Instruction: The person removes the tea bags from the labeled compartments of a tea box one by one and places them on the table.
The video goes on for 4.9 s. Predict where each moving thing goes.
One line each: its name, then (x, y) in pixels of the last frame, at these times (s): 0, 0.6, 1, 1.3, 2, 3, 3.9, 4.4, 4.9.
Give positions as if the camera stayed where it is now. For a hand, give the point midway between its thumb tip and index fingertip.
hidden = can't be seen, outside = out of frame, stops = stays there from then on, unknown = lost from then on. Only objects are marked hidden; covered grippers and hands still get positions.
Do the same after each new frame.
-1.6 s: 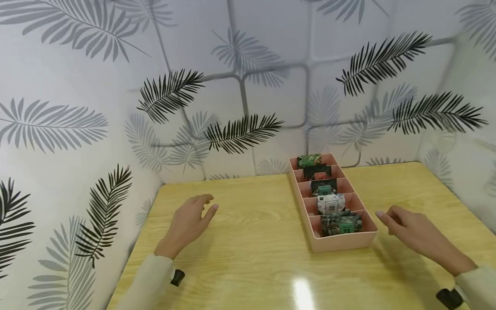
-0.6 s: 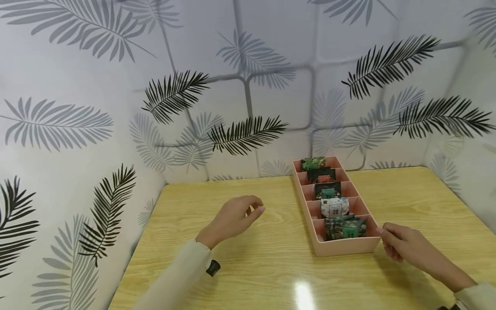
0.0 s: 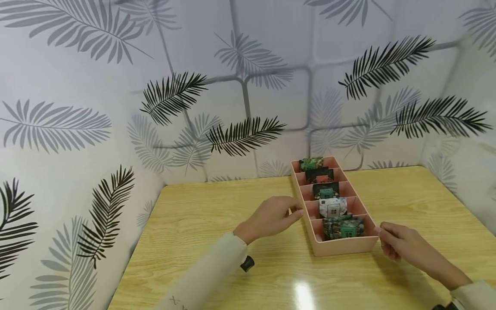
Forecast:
dark tea bag with green label: (347, 229) (347, 229) (347, 229) (347, 229) (351, 229) (350, 227) (343, 219) (334, 215) (318, 213)
left hand: (300, 210) (329, 218) (335, 221) (334, 221) (333, 222) (333, 213) (326, 202) (317, 199) (302, 199)

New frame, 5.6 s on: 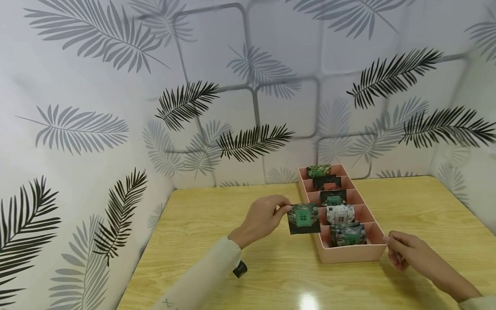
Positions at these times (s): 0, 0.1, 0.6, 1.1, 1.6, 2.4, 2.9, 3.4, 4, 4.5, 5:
dark tea bag with green label: (304, 219) (300, 217) (281, 216) (269, 214) (256, 213) (231, 206) (221, 203) (209, 207) (202, 209) (199, 208) (196, 208)
left hand: (289, 203) (285, 203) (269, 201) (257, 199) (247, 198) (223, 193) (214, 191) (206, 193) (201, 195) (200, 197) (196, 198)

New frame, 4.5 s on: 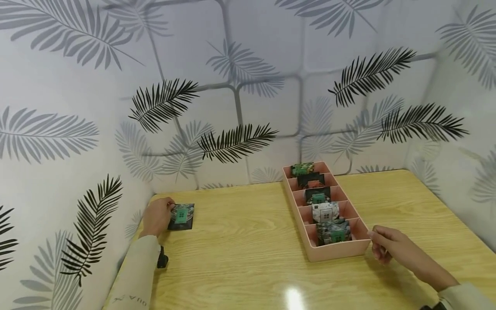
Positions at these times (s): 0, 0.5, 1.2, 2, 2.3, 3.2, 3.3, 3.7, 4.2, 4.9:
left hand: (183, 201) (179, 203) (181, 203) (183, 202) (190, 199) (216, 194) (219, 194) (231, 196) (246, 198) (277, 205)

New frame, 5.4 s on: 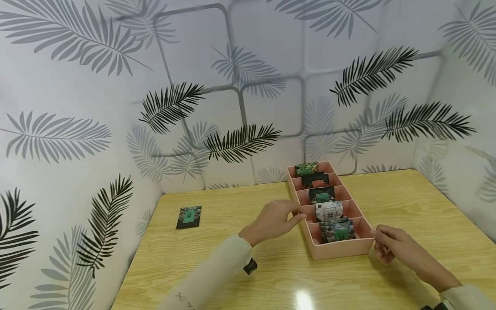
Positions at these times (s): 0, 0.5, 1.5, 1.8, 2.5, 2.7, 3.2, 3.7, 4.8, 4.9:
left hand: (301, 212) (315, 219) (321, 226) (321, 223) (324, 223) (324, 225) (326, 227) (329, 226) (321, 209) (319, 207)

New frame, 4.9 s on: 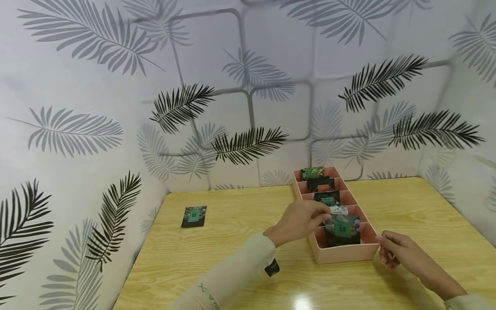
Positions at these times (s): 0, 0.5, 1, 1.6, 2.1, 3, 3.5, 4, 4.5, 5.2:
dark tea bag with green label: (342, 229) (331, 222) (316, 218) (303, 215) (288, 214) (264, 207) (253, 206) (242, 204) (233, 204) (223, 209)
left hand: (326, 211) (314, 205) (301, 199) (289, 198) (276, 197) (254, 191) (245, 190) (235, 189) (228, 190) (220, 194)

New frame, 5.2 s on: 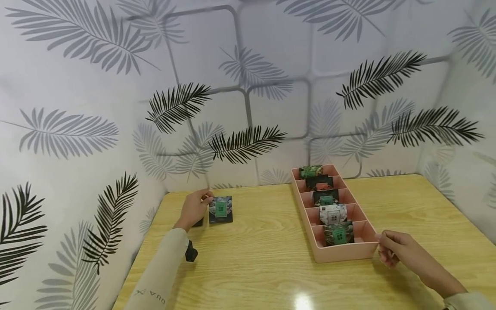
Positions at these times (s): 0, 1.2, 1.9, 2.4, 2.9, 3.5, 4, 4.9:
left hand: (218, 193) (216, 199) (216, 199) (216, 200) (227, 197) (246, 198) (268, 206) (305, 216)

